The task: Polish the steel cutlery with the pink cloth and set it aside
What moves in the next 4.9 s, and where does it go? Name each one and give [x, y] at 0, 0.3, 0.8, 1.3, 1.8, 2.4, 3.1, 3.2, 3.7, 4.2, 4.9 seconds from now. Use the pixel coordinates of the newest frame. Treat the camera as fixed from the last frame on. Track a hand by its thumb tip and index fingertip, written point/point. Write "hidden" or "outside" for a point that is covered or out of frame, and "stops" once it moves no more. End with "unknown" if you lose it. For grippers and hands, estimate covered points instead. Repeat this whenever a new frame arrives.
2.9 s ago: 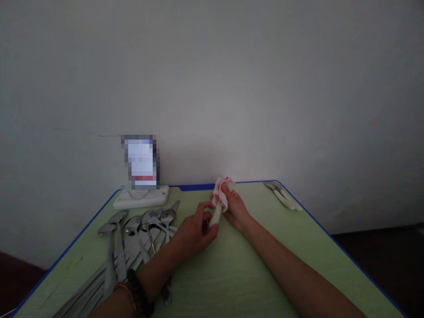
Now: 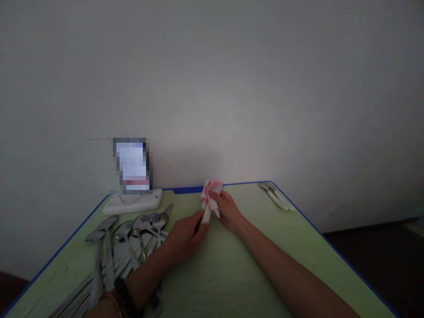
left hand: [207, 223]/[207, 227] [206, 224]/[206, 228] [207, 222]/[205, 227] [207, 220]/[205, 230] [204, 218]/[204, 226] [209, 223]/[202, 233] [208, 220]/[206, 229] [208, 219]/[205, 229] [204, 217]/[205, 214] [207, 222]/[209, 211] [204, 227]/[210, 214]
right hand: [209, 191]/[208, 192] [209, 191]/[208, 192] [209, 191]/[208, 191] [213, 188]/[208, 194] [217, 185]/[212, 186] [218, 184]/[213, 185] [214, 187]/[211, 190] stops

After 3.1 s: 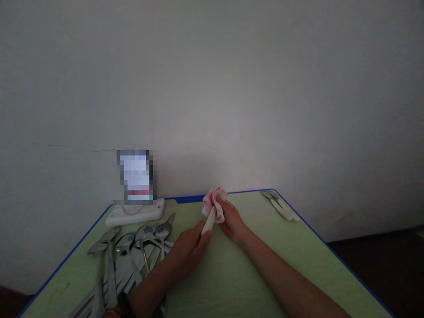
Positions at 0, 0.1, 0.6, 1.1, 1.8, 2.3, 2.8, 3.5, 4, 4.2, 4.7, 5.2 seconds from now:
pink and white cloth: [214, 202] [215, 202] [215, 202] [216, 202] [217, 205] [213, 208] [212, 211] [213, 205] [217, 201] [215, 205] [217, 201] [214, 206]
steel fork with white handle: [211, 216] [212, 217] [210, 215] [213, 216] [212, 219] [209, 221] [205, 223] [208, 218] stops
left hand: [210, 231]/[208, 240] [210, 230]/[207, 240] [207, 228]/[207, 224] [210, 232]/[211, 221] [206, 238]/[212, 224] [206, 237]/[210, 232] [202, 238]/[207, 235] [205, 233]/[207, 242] [206, 233]/[212, 237] [205, 229]/[213, 231] [207, 233]/[213, 237] [205, 232]/[210, 238]
right hand: [216, 196]/[213, 199] [216, 196]/[213, 200] [217, 195]/[213, 202] [217, 194]/[212, 198] [217, 197]/[216, 200] [212, 200]/[210, 206] [210, 203]/[209, 208] [214, 197]/[212, 204] [219, 193]/[215, 196] [214, 197]/[212, 203] [219, 193]/[215, 196] [212, 199]/[211, 205]

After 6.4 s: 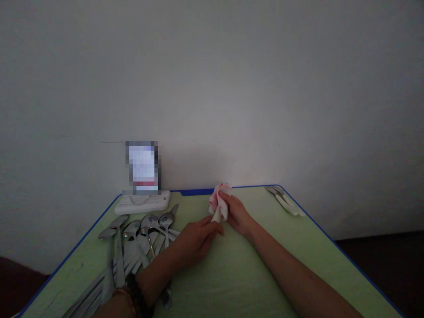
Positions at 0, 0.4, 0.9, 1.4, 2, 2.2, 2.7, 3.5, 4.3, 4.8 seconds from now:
left hand: [215, 231]/[222, 234] [216, 234]/[225, 238] [215, 234]/[222, 238] [217, 232]/[224, 231] [216, 224]/[208, 235] [216, 227]/[210, 237] [216, 225]/[215, 225] [211, 221]/[213, 214] [214, 225]/[214, 211] [211, 225]/[215, 214]

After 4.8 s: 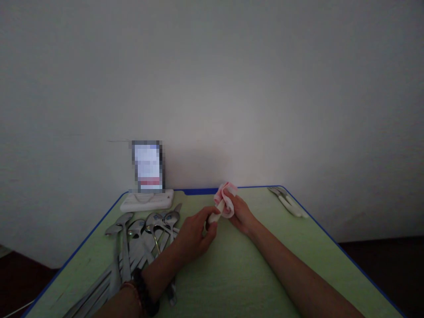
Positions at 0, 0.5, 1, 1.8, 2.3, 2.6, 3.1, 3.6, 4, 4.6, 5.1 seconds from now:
pink and white cloth: [226, 198] [224, 200] [223, 200] [233, 173] [225, 179] [227, 178] [231, 188] [214, 170] [215, 173] [223, 170] [224, 171]
steel fork with white handle: [219, 210] [218, 212] [218, 213] [218, 172] [208, 185] [207, 185] [210, 188] [207, 183] [209, 190] [216, 190] [211, 191]
left hand: [214, 224]/[218, 213] [217, 223]/[219, 214] [217, 225]/[219, 216] [207, 175]/[206, 173] [199, 202]/[196, 212] [195, 198]/[190, 206] [198, 202]/[194, 210] [212, 191]/[203, 206] [215, 201]/[206, 212] [223, 199]/[212, 214] [217, 204]/[202, 218]
right hand: [224, 189]/[222, 196] [223, 190]/[221, 197] [222, 190]/[220, 198] [232, 163]/[225, 166] [222, 181]/[211, 179] [223, 178]/[216, 178] [219, 185]/[223, 189] [221, 158]/[214, 161] [215, 165]/[214, 168] [230, 156]/[215, 160] [221, 161]/[213, 167]

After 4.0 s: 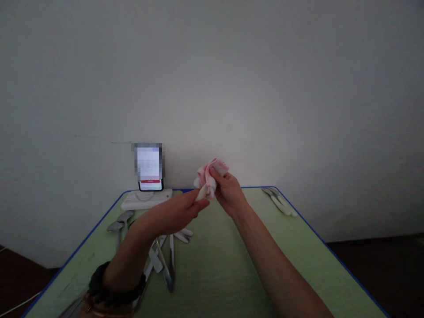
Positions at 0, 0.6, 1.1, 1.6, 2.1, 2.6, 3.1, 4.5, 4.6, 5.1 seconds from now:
pink and white cloth: [211, 175] [217, 172] [218, 173] [209, 176] [217, 170] [215, 175] [214, 183] [203, 203] stops
steel fork with white handle: [204, 190] [210, 190] [207, 190] [204, 189] [210, 185] [213, 175] [211, 178] [199, 196] stops
left hand: [210, 199]/[202, 209] [216, 198]/[207, 211] [211, 202]/[198, 214] [211, 196]/[202, 208] [203, 196]/[199, 209] [205, 190]/[199, 204] [190, 174]/[185, 192] [199, 185]/[191, 203] stops
right hand: [210, 168]/[209, 170] [223, 160]/[211, 163] [216, 164]/[209, 169] [212, 166]/[203, 172] [221, 160]/[210, 165] [218, 162]/[207, 167] [207, 173]/[208, 183] [195, 205]/[200, 209] [195, 205]/[200, 209] [199, 204]/[207, 210]

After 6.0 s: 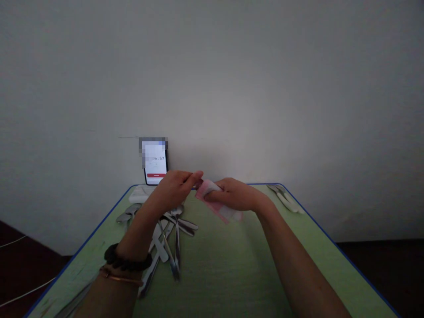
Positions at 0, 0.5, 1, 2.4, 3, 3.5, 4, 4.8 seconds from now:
pink and white cloth: [216, 201] [217, 210] [224, 210] [226, 206] [222, 206] [217, 205] [218, 196] [216, 189]
steel fork with white handle: [203, 185] [205, 192] [199, 187] [211, 190] [202, 186] [206, 184] [200, 180] [201, 179]
left hand: [202, 174]/[191, 193] [209, 182]/[193, 199] [185, 168]/[174, 187] [214, 176]/[203, 192] [193, 165]/[183, 185] [207, 169]/[200, 190] [194, 162]/[189, 183] [193, 161]/[189, 179]
right hand: [207, 196]/[216, 206] [198, 199]/[218, 209] [213, 206]/[213, 207] [206, 196]/[212, 206] [205, 200]/[215, 208] [203, 195]/[212, 202] [204, 191]/[211, 198] [207, 189]/[211, 191]

